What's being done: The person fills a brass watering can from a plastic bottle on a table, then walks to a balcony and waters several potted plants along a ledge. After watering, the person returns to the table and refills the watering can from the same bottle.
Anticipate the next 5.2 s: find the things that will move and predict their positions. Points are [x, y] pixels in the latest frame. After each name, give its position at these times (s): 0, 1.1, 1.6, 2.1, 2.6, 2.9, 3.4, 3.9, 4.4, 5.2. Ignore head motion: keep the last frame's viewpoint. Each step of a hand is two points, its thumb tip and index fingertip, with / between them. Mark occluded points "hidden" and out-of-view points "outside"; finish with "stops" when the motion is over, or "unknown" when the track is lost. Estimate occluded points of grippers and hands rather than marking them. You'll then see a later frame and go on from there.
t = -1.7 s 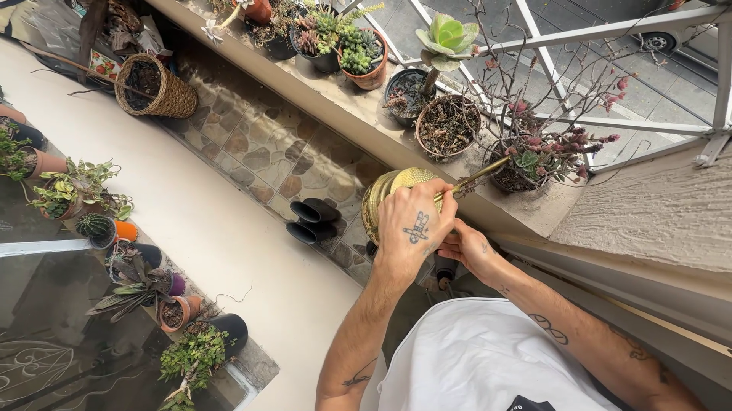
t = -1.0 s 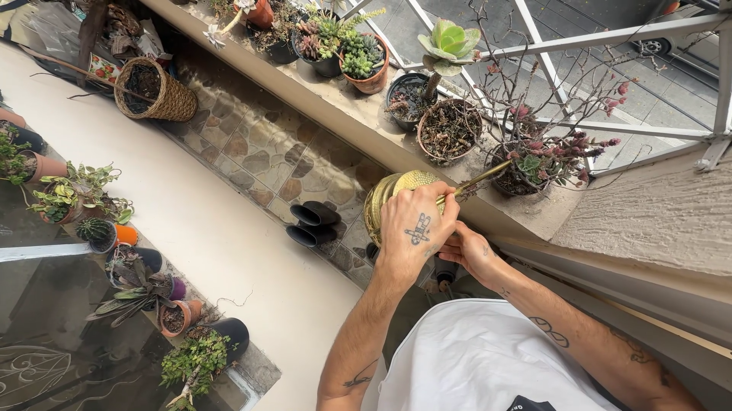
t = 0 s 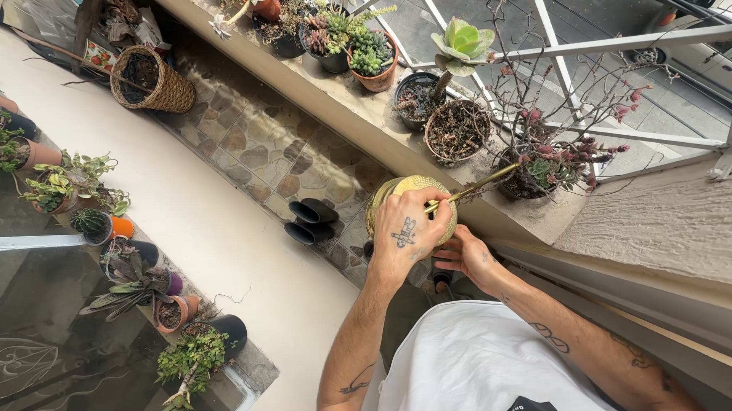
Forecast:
brass watering can: [412, 209] [407, 201] [340, 177] [197, 144] [83, 55] outside outside outside outside hidden
left hand: [445, 203]/[450, 202] [419, 193]/[424, 192] [337, 172]/[346, 168] [182, 128]/[195, 126] [23, 20]/[38, 13] outside outside outside unknown
right hand: [452, 223]/[447, 224] [448, 218]/[439, 218] [403, 198]/[407, 199] [260, 176]/[270, 134] [146, 98]/[86, 46] outside outside outside unknown

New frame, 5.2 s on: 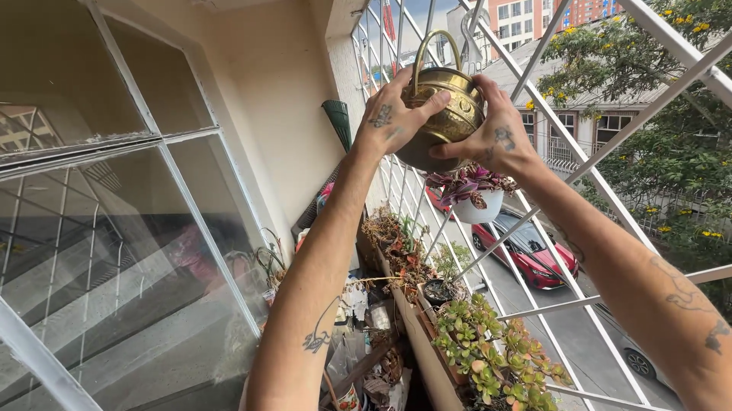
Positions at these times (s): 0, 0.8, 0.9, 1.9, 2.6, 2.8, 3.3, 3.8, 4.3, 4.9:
brass watering can: [440, 116] [429, 113] [428, 114] [427, 122] [441, 139] [431, 132] [421, 147] [421, 183] [418, 249] [353, 364]
left hand: [446, 93]/[430, 78] [434, 86]/[410, 64] [433, 85]/[416, 68] [428, 96]/[417, 74] [443, 116]/[427, 93] [433, 110]/[401, 81] [422, 123]/[402, 97] [422, 192]/[399, 176] [423, 281]/[395, 274] [385, 403]/[367, 404]
right hand: [439, 154]/[472, 79] [423, 146]/[460, 75] [423, 146]/[459, 77] [421, 161]/[464, 77] [440, 176]/[475, 94] [432, 168]/[461, 89] [419, 182]/[451, 100] [432, 232]/[445, 144] [425, 281]/[440, 223] [383, 398]/[380, 344]

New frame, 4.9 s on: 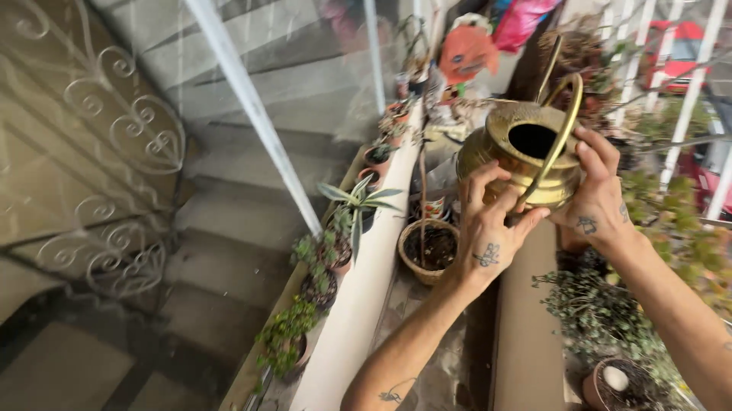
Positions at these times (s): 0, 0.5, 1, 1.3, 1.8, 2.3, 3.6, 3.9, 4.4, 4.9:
brass watering can: [523, 156] [407, 238] [367, 269] [355, 259] [349, 252] [350, 254] [356, 254] [356, 257] [357, 265] [362, 279]
left hand: [545, 211]/[521, 202] [437, 271]/[422, 276] [392, 294]/[376, 295] [374, 282]/[360, 289] [368, 268]/[353, 273] [370, 270]/[356, 275] [375, 269]/[360, 273] [374, 272]/[360, 278] [376, 283]/[363, 290] [387, 304]/[374, 314]
right hand: [533, 208]/[582, 147] [431, 262]/[440, 224] [395, 296]/[390, 253] [374, 294]/[372, 241] [371, 288]/[366, 231] [373, 291]/[368, 233] [375, 290]/[372, 232] [375, 294]/[371, 235] [375, 298]/[373, 244] [385, 303]/[382, 262]

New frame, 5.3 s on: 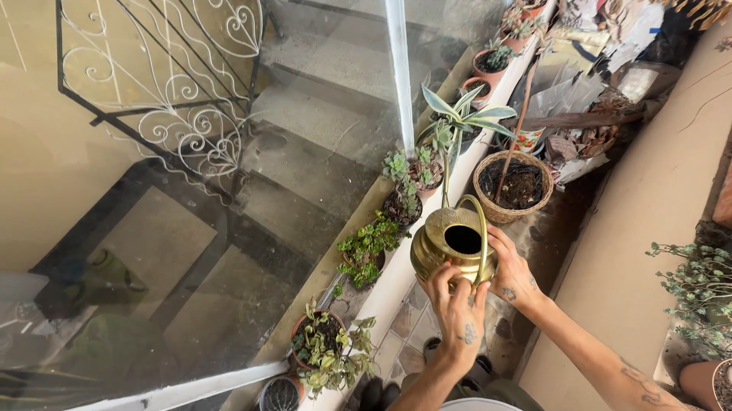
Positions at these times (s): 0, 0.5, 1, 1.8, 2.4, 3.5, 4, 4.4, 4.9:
brass watering can: [453, 250] [450, 259] [451, 252] [460, 254] [462, 248] [461, 284] [449, 296] [437, 301] [421, 304]
left hand: [489, 284]/[472, 288] [486, 291]/[472, 293] [488, 281]/[477, 280] [501, 284]/[490, 279] [504, 275]/[494, 283] [511, 302]/[497, 310] [494, 314]/[482, 323] [476, 324]/[464, 333] [457, 337]/[441, 342]
right hand: [485, 277]/[489, 236] [471, 290]/[480, 242] [480, 279]/[485, 235] [494, 281]/[493, 232] [487, 277]/[494, 223] [493, 304]/[494, 250] [483, 319]/[482, 263] [476, 327]/[475, 270] [462, 332]/[456, 282]

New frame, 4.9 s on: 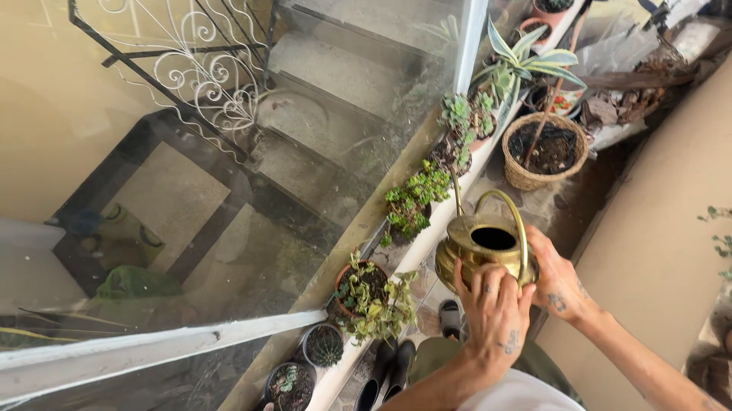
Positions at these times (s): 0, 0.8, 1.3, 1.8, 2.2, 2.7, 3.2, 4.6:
brass watering can: [484, 255] [474, 244] [475, 248] [480, 293] [473, 333] [471, 324] [474, 316] [459, 320]
left hand: [534, 285]/[515, 290] [516, 279]/[501, 286] [520, 287]/[502, 296] [532, 343]/[503, 350] [540, 389]/[512, 390] [529, 367]/[509, 381] [533, 354]/[515, 359] [515, 354]/[499, 361]
right hand: [520, 287]/[520, 234] [505, 278]/[516, 222] [511, 283]/[516, 226] [516, 312]/[520, 275] [518, 354]/[514, 301] [501, 351]/[504, 291] [514, 342]/[511, 280] [503, 343]/[491, 286]

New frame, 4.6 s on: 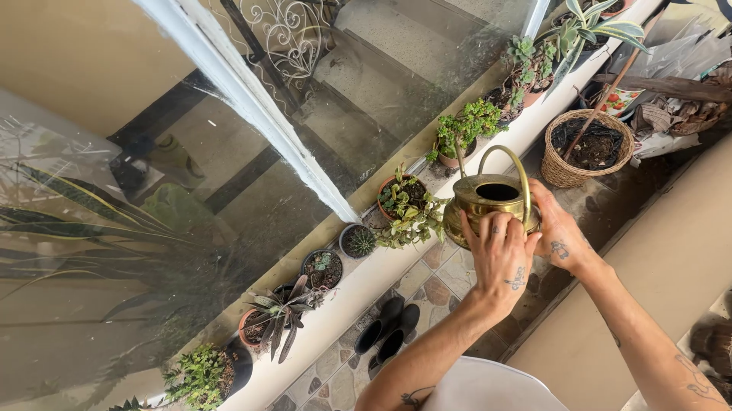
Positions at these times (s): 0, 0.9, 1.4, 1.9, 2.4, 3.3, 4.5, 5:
brass watering can: [488, 210] [488, 211] [494, 218] [500, 205] [495, 222] [391, 287] [399, 308] [404, 316]
left hand: [535, 233]/[519, 236] [535, 235]/[517, 236] [542, 245]/[524, 242] [551, 238]/[531, 226] [539, 258]/[518, 248] [420, 330]/[404, 321] [438, 349]/[421, 337] [440, 354]/[424, 343]
right hand: [522, 242]/[523, 184] [523, 246]/[523, 183] [528, 248]/[532, 191] [542, 235]/[544, 176] [531, 254]/[535, 200] [427, 314]/[434, 271] [429, 344]/[445, 285] [437, 350]/[453, 286]

